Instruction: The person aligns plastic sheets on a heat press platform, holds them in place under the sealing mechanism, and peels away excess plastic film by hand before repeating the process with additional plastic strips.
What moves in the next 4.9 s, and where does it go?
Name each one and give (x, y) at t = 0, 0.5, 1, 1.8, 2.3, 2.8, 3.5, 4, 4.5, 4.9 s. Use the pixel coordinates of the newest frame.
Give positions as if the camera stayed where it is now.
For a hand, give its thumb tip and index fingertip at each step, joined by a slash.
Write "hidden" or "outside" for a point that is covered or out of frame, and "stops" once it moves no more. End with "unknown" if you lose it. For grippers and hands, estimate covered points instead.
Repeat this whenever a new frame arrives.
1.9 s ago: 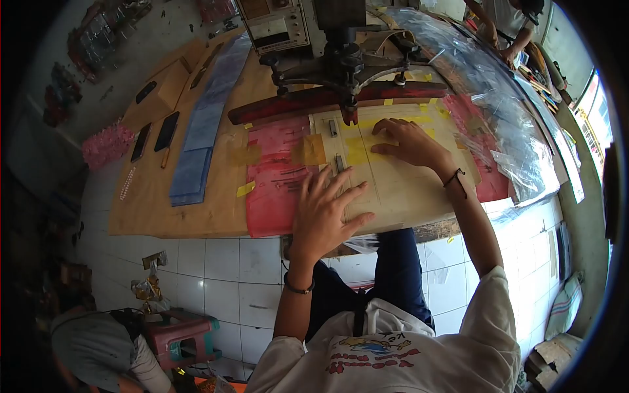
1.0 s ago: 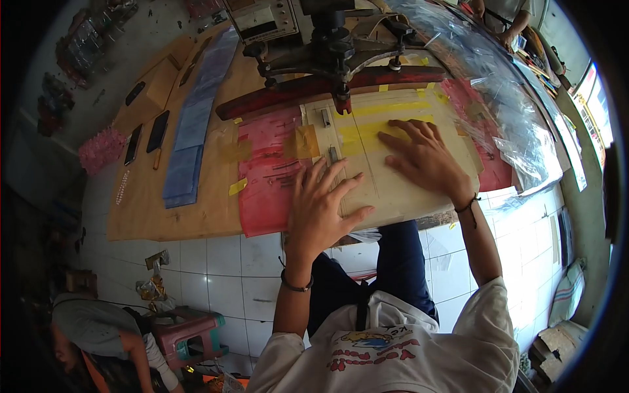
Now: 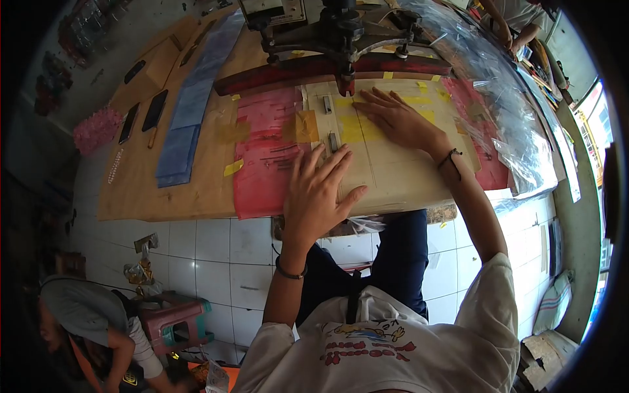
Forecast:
left hand: (363, 187)/(348, 152) (361, 185)/(344, 154) (357, 182)/(344, 158) (339, 174)/(333, 157) (343, 179)/(343, 160) (349, 181)/(343, 163) (347, 181)/(343, 164) stops
right hand: (372, 118)/(357, 103) (365, 130)/(355, 107) (363, 131)/(355, 107) (361, 134)/(354, 113) (360, 130)/(352, 110) (363, 124)/(356, 107) (334, 111)/(337, 95) (353, 123)/(351, 100) (386, 142)/(379, 118) (388, 141)/(382, 119)

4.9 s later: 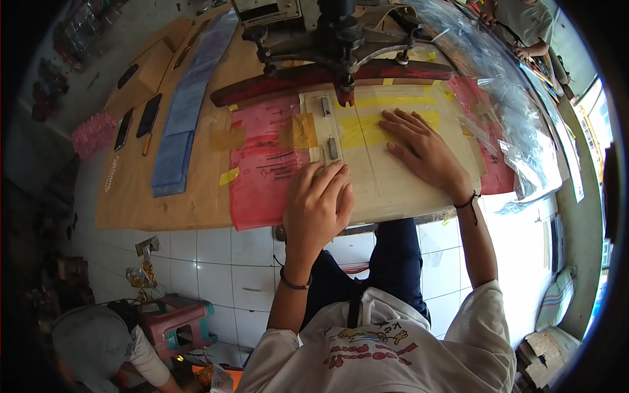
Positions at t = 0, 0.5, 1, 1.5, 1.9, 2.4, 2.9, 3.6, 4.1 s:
left hand: (344, 187)/(344, 168) (340, 192)/(342, 174) (340, 222)/(335, 197) stops
right hand: (391, 146)/(384, 122) (402, 143)/(398, 134) (407, 142)/(402, 134) stops

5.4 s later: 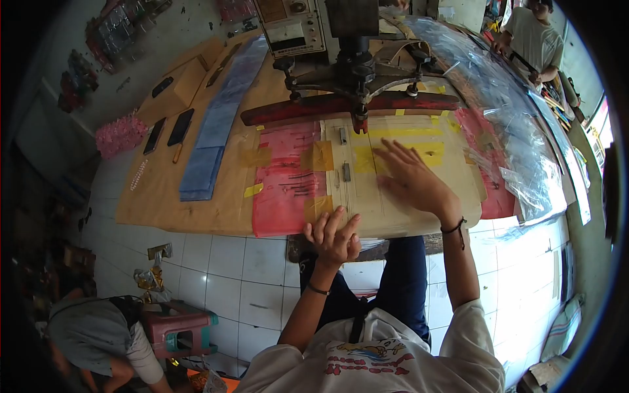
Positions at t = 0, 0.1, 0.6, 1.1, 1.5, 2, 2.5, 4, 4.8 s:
long clear plastic sheet: (381, 200) (382, 203) (374, 215) (366, 233) (374, 241) (382, 219) (389, 252) (271, 329) (388, 295)
left hand: (355, 236)/(355, 216) (355, 236)/(355, 216) (356, 239)/(355, 215) (354, 241)/(354, 216) (367, 229)/(366, 210) (367, 232)/(365, 216) (378, 252)/(372, 230) unknown
right hand: (383, 177)/(378, 153) (374, 180)/(370, 156) (384, 175)/(383, 151) (395, 178)/(394, 153) (400, 220)/(399, 199) (391, 164)/(398, 156) (382, 240)/(386, 211) (327, 258)/(319, 246) (506, 244)/(512, 221)

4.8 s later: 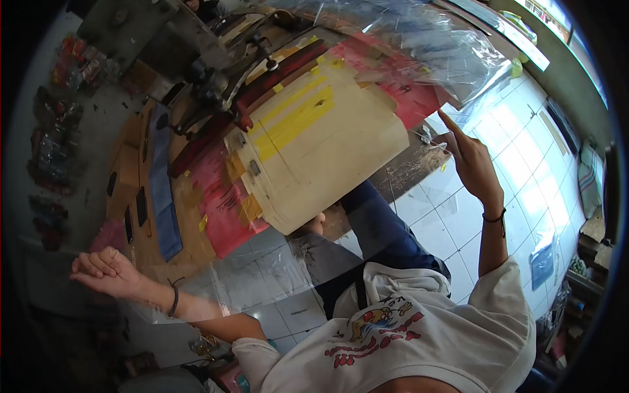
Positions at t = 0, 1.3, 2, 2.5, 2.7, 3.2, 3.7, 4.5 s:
long clear plastic sheet: (295, 257) hidden (434, 28) (417, 7) (417, 7) hidden hidden hidden
left hand: (72, 273)/(79, 267) outside (423, 30)/(405, 19) (436, 42)/(428, 32) (464, 120)/(422, 113) (159, 208)/(159, 198) (156, 186)/(156, 184) (173, 212)/(168, 207)
right hand: (447, 137)/(440, 111) (587, 143)/(571, 157) (535, 107)/(522, 128) (523, 192)/(513, 195) (508, 158)/(499, 159) (452, 137)/(450, 158) (317, 281)/(321, 285) (320, 285)/(323, 286)

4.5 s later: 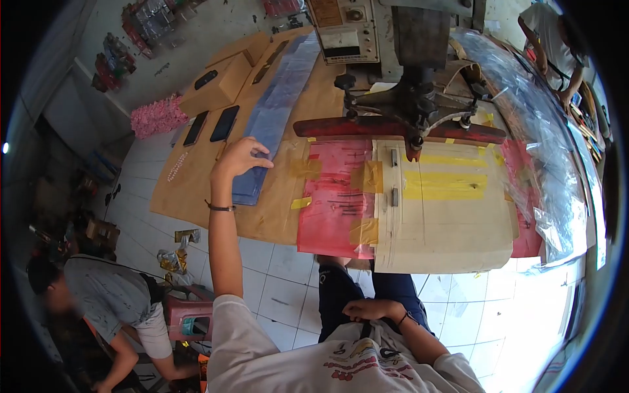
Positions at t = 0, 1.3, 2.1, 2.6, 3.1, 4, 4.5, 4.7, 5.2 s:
long clear plastic sheet: (278, 103) (279, 100) (274, 106) (273, 101) (261, 86) (236, 36) (197, 47) (122, 96) (187, 260)
left hand: (268, 163)/(264, 153) (269, 163)/(265, 132) (244, 121)/(245, 129) (247, 115)/(244, 128) (211, 105)/(220, 110) outside outside/(100, 6) unknown
right hand: (346, 314)/(345, 315) (347, 312)/(345, 312) (349, 314)/(346, 314) (235, 184)/(241, 174) (242, 174)/(245, 155) (242, 170)/(242, 154) (243, 170)/(242, 155) (243, 170)/(242, 155) (208, 159)/(204, 153)

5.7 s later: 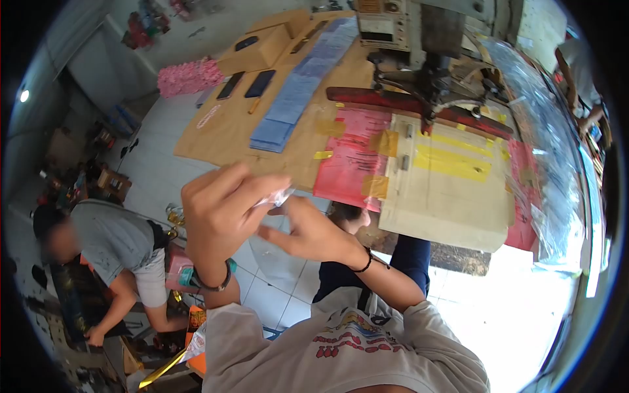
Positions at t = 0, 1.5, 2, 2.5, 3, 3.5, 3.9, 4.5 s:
long clear plastic sheet: (275, 236) (460, 279) (431, 235) (427, 209) stops
left hand: (275, 186)/(275, 176) (386, 265)/(387, 255) (429, 225)/(431, 207) (428, 225)/(432, 202) (431, 186)/(423, 154) (431, 183)/(424, 147) stops
right hand: (257, 231)/(256, 197) (513, 232)/(502, 230) (446, 218)/(453, 203) (440, 185)/(448, 161) (434, 169)/(438, 148) (434, 150)/(435, 132) (428, 148)/(433, 128) (428, 144)/(430, 127)

